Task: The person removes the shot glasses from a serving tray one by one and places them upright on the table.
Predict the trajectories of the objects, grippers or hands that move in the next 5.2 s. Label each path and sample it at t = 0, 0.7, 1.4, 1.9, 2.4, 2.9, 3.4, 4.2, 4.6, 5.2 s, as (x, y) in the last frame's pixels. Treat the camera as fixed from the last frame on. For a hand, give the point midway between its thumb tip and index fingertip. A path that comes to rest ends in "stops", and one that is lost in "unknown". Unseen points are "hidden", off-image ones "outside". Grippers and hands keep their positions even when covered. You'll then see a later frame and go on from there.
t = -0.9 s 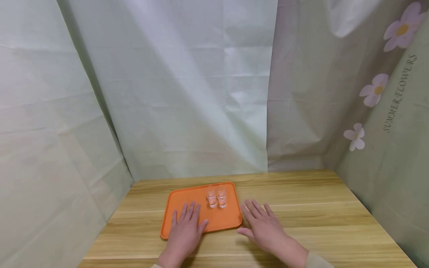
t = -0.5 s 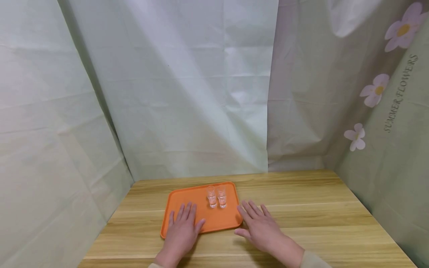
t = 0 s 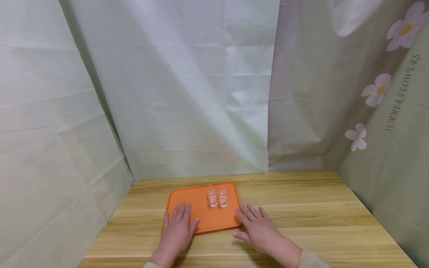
orange serving tray: (202, 208) (202, 208) (202, 208) (203, 209) (208, 209) (214, 208) (220, 209) (228, 212) stops
clear shot glass: (223, 202) (223, 202) (223, 202) (223, 202) (228, 203) (233, 204) (239, 205) (248, 209) stops
clear shot glass: (222, 194) (222, 194) (222, 194) (222, 194) (228, 195) (232, 196) (239, 197) (248, 200) stops
clear shot glass: (213, 202) (213, 202) (213, 202) (213, 202) (218, 202) (223, 202) (229, 204) (238, 207) stops
clear shot glass: (212, 194) (212, 194) (212, 194) (212, 194) (217, 195) (222, 195) (228, 196) (237, 198) stops
left hand: (186, 213) (178, 214) (174, 218) (175, 218) (181, 216) (186, 217) (192, 217) (200, 220) (199, 218) (188, 209)

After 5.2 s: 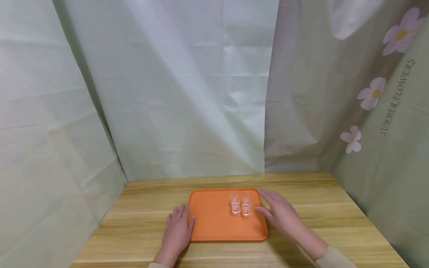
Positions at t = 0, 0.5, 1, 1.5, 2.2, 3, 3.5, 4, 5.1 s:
clear shot glass: (246, 211) (246, 211) (246, 210) (247, 211) (247, 211) (268, 201) (273, 197) stops
right hand: (249, 200) (245, 203) (241, 207) (239, 208) (240, 209) (259, 199) (267, 195) (266, 195) (264, 189)

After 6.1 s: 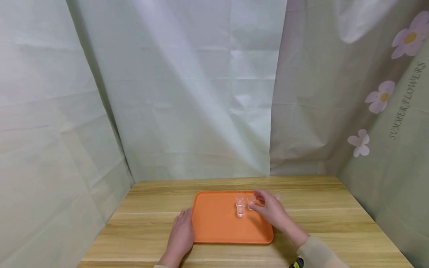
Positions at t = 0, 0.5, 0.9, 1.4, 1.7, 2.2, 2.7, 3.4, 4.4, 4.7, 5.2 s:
clear shot glass: (251, 203) (251, 203) (251, 203) (251, 204) (251, 204) (257, 206) (269, 209) (287, 206) (289, 200) stops
right hand: (245, 199) (244, 202) (243, 202) (243, 204) (244, 204) (250, 205) (260, 208) (278, 204) (282, 198) stops

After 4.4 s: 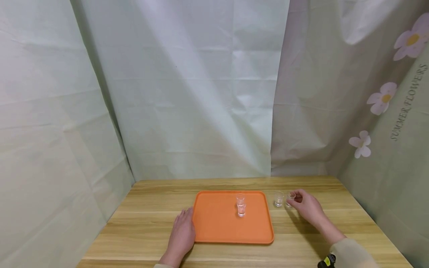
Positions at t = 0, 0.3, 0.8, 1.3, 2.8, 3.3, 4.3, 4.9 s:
right hand: (283, 199) (281, 199) (281, 200) (280, 193) (240, 206) (237, 209) (234, 210) (239, 209)

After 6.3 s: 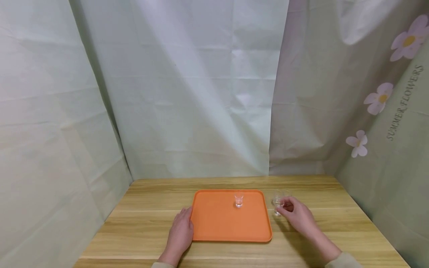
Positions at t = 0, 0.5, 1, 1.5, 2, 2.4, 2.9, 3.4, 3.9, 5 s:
right hand: (271, 207) (273, 209) (272, 209) (273, 201) (258, 193) (240, 197) (233, 197) (232, 198) (231, 199) (233, 204)

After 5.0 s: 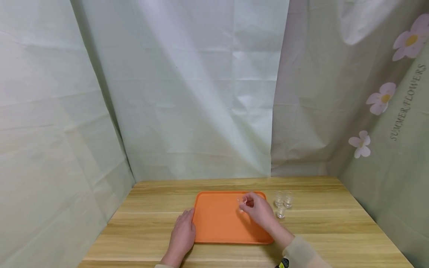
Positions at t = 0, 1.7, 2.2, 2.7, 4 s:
clear shot glass: (243, 205) (285, 217) (294, 216) (297, 215) (293, 210)
right hand: (234, 205) (276, 215) (284, 213) (288, 212) (285, 210)

